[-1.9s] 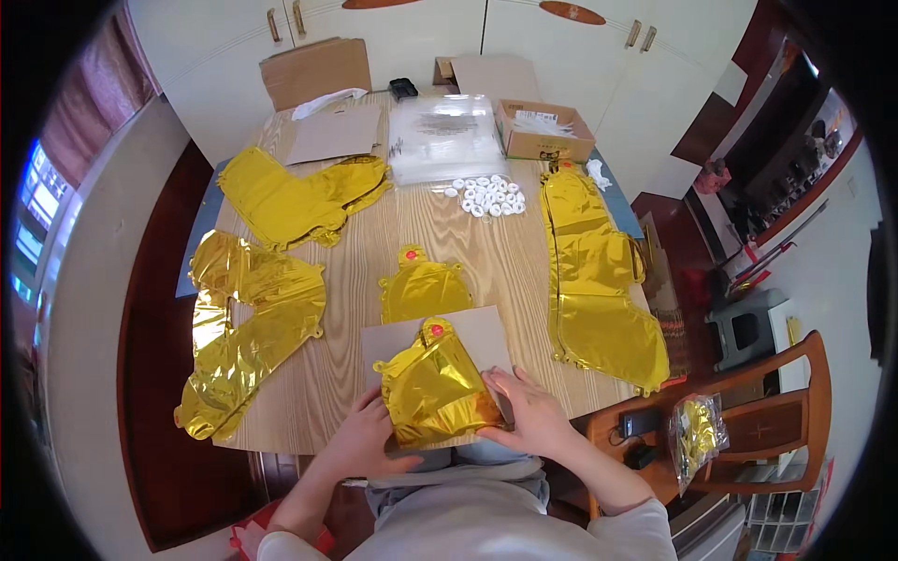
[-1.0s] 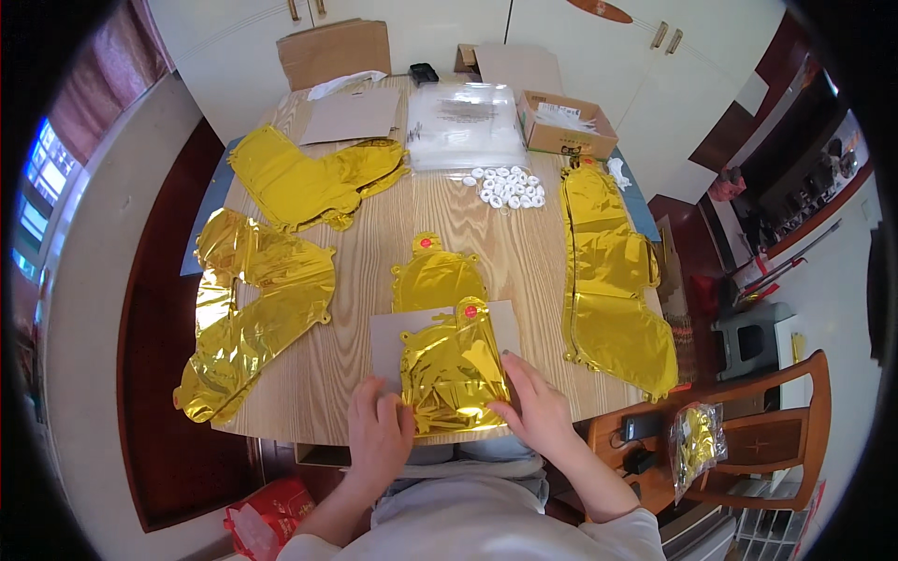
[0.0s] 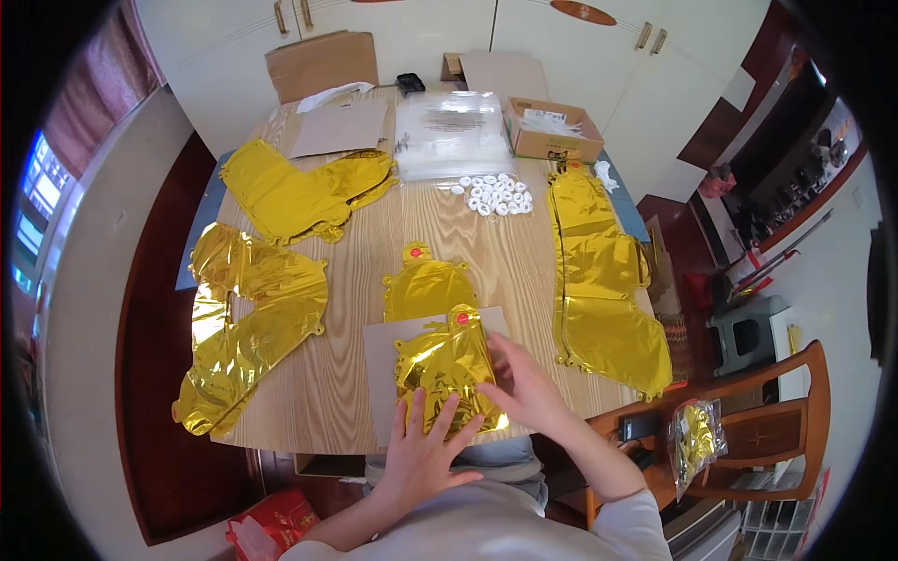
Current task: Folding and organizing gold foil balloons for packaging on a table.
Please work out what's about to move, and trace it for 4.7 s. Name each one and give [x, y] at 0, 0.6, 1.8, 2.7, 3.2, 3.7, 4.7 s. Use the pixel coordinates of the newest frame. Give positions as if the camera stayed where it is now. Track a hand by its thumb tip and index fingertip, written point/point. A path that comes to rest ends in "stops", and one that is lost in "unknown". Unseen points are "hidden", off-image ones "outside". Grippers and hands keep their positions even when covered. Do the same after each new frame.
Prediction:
right hand: [482, 387]/[492, 329] [472, 338]/[470, 291] [448, 381]/[449, 327] [434, 307]/[427, 266] [419, 411]/[397, 362] [426, 330]/[425, 279] [475, 331]/[488, 276]

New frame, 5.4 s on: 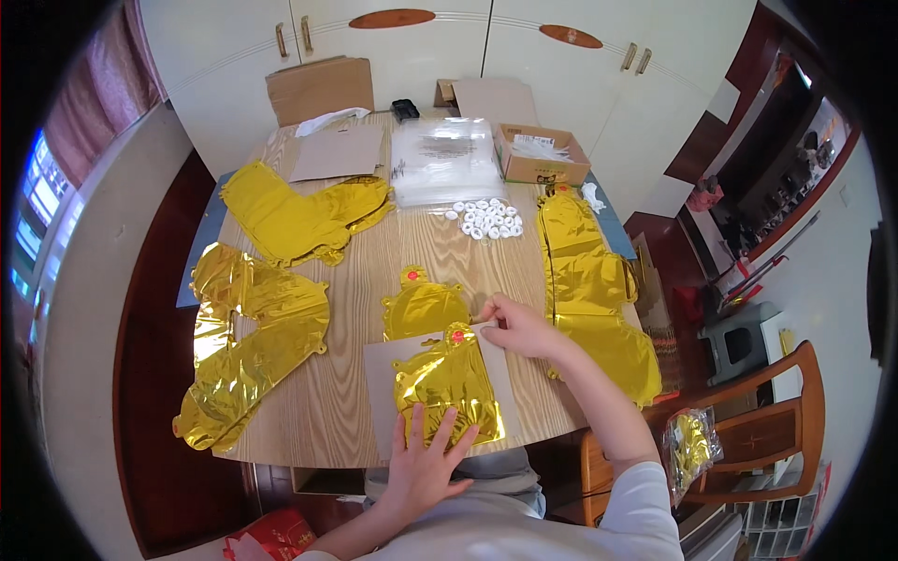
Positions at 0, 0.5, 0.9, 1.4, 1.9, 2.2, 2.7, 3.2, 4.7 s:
FALL printed cardboard insert: [421, 353] [534, 256] [541, 283] [548, 306] [556, 303] stops
right hand: [481, 330]/[486, 326] [594, 237]/[591, 226] [613, 306]/[614, 295] [562, 381]/[557, 373] [502, 384]/[479, 375] [493, 376]/[473, 367] [487, 366]/[471, 366] [488, 358]/[471, 349] [463, 362]/[451, 342]

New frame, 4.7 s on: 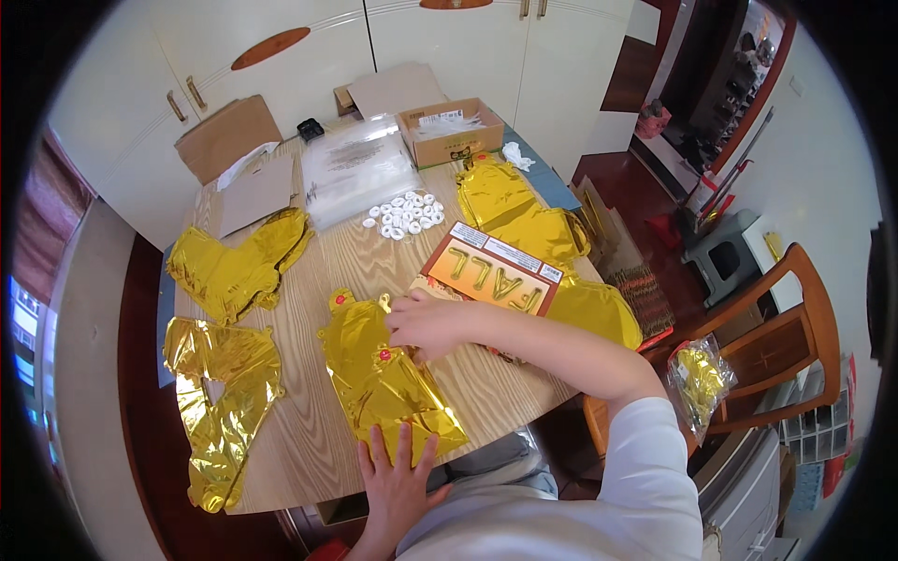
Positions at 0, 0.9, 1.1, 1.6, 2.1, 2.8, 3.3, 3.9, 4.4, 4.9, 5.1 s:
right hand: [421, 367]/[404, 350] [489, 418]/[467, 418] [494, 428]/[469, 427] [489, 432]/[464, 424] [474, 428]/[457, 413] [478, 429]/[457, 420] [474, 420]/[453, 405] [457, 413]/[440, 392] [449, 402]/[431, 384] [433, 375]/[416, 362] [424, 358]/[406, 347]

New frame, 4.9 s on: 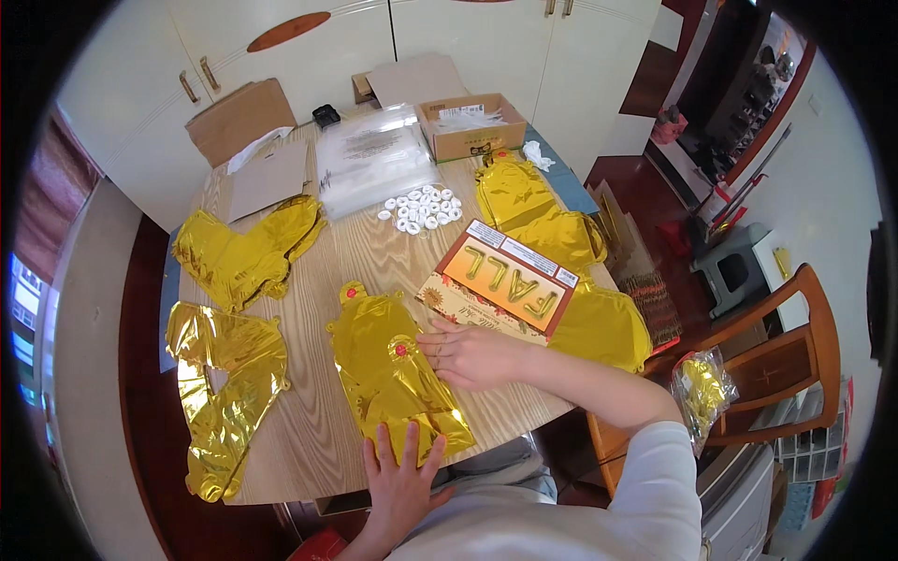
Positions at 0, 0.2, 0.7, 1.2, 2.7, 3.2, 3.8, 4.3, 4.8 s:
folded gold foil balloon bundle: [391, 373] [391, 374] [386, 374] [386, 374] [386, 374] [386, 374] [380, 359] [377, 352] [383, 347]
FALL printed cardboard insert: [498, 288] [498, 288] [498, 288] [498, 288] [489, 322] [430, 457] [423, 439] [421, 432] [421, 432]
right hand: [442, 375]/[425, 361] [433, 357]/[414, 345] [413, 436]/[389, 399] [408, 406]/[398, 358] [503, 241]/[490, 232] [405, 422]/[396, 409] [426, 359]/[411, 341] [426, 358]/[407, 337] [400, 331]/[400, 279]

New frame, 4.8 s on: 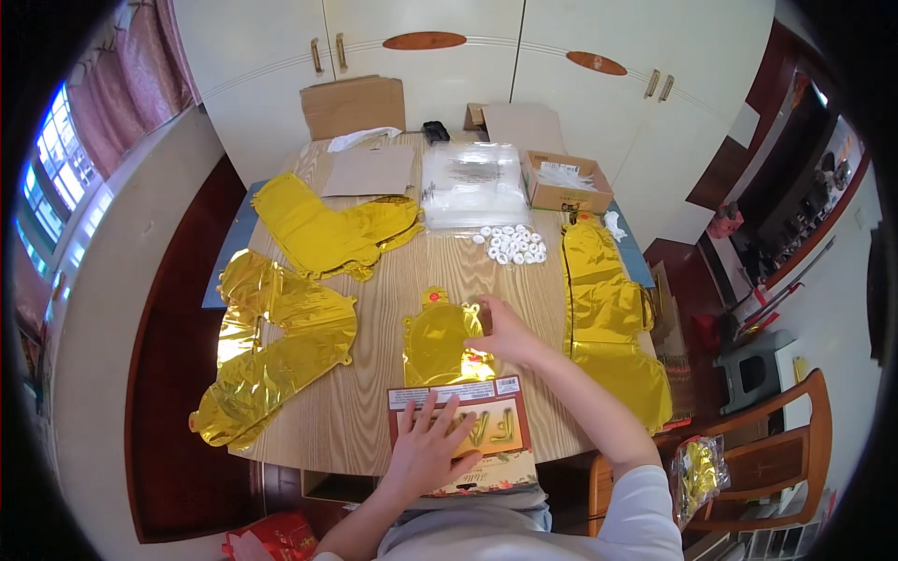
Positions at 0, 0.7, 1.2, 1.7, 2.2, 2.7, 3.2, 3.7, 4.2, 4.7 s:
folded gold foil balloon bundle: [446, 353] [448, 379] [452, 424] [452, 425] [446, 350] [447, 352] [446, 353] [449, 419] stops
left hand: [478, 455]/[472, 417] [480, 457]/[473, 419] [467, 461]/[467, 425] [461, 468]/[459, 431] [469, 461]/[464, 421] [475, 458]/[473, 419] [474, 457]/[473, 417] [464, 460]/[461, 425] [462, 470]/[457, 428] [404, 427]/[405, 404]
right hand: [466, 344]/[477, 299] [476, 396]/[468, 371] [491, 422]/[468, 409] [487, 424]/[472, 413] [476, 360]/[476, 360] [476, 361]/[475, 359] [481, 379]/[481, 366] [488, 409]/[469, 399] [488, 425]/[463, 416] [486, 426]/[469, 421]

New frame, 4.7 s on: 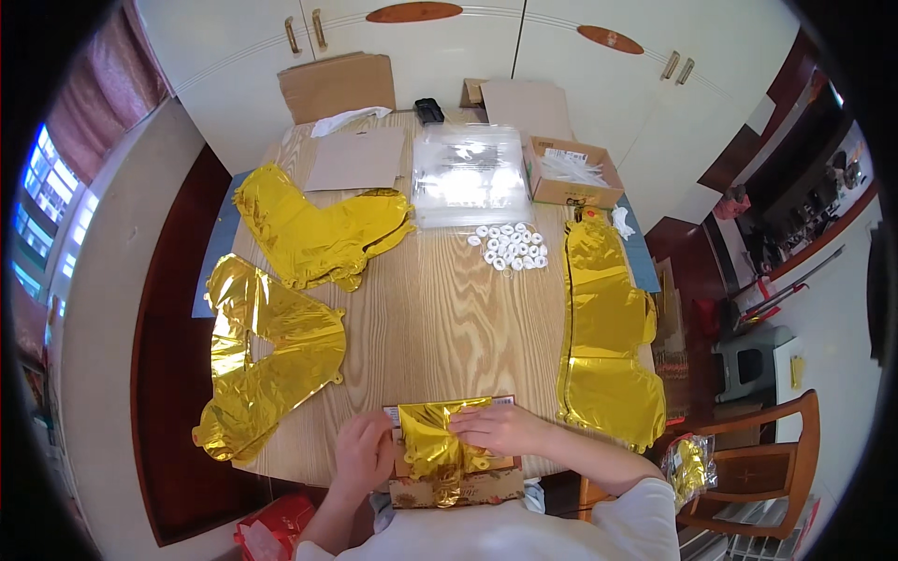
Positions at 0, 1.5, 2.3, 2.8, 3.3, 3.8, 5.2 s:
folded gold foil balloon bundle: [441, 440] [446, 442] [459, 435] [454, 437] [455, 446] [445, 455] [442, 442]
left hand: [397, 442]/[397, 421] [445, 458]/[419, 415] [470, 454]/[457, 411] [442, 459]/[431, 415] [462, 430]/[472, 390] [452, 430]/[475, 397] [453, 421]/[474, 395]
right hand: [478, 439]/[461, 435] [468, 441]/[475, 399] [471, 445]/[480, 400] [469, 465]/[480, 399] [467, 461]/[480, 394] [453, 487]/[461, 437] [454, 453]/[452, 448]

